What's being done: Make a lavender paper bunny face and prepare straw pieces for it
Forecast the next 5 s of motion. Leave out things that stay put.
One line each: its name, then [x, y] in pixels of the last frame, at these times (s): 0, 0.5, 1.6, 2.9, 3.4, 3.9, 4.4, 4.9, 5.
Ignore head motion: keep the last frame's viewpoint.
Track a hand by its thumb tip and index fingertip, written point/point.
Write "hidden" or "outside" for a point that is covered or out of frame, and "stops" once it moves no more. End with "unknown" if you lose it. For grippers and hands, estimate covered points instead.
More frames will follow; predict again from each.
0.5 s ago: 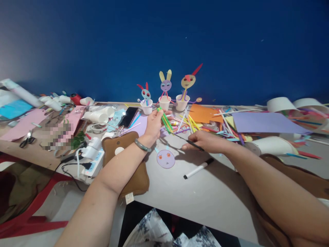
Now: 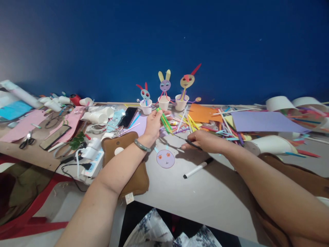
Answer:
bunch of green and yellow straws: [165, 121] [165, 121] [166, 123] [168, 123] [168, 123] [176, 130] [177, 133] [180, 137] [181, 138]
black-handled scissors: [189, 143] [188, 143] [186, 143] [190, 130] [195, 120] [207, 123] [200, 126] [201, 136] [201, 136]
left hand: [162, 109]/[165, 111] [164, 109]/[165, 111] [165, 110]/[166, 112] [165, 109]/[167, 111] [171, 110]/[170, 112] [182, 117]/[181, 120] [186, 121]/[183, 125] [193, 128]/[192, 132] [194, 128]/[192, 133]
right hand: [178, 148]/[197, 147] [178, 149]/[193, 149] [176, 148]/[193, 147] [181, 136]/[189, 136] [192, 125]/[198, 127] [208, 126]/[212, 126] [204, 132]/[206, 131] [188, 122]/[189, 125] [186, 125]/[188, 126]

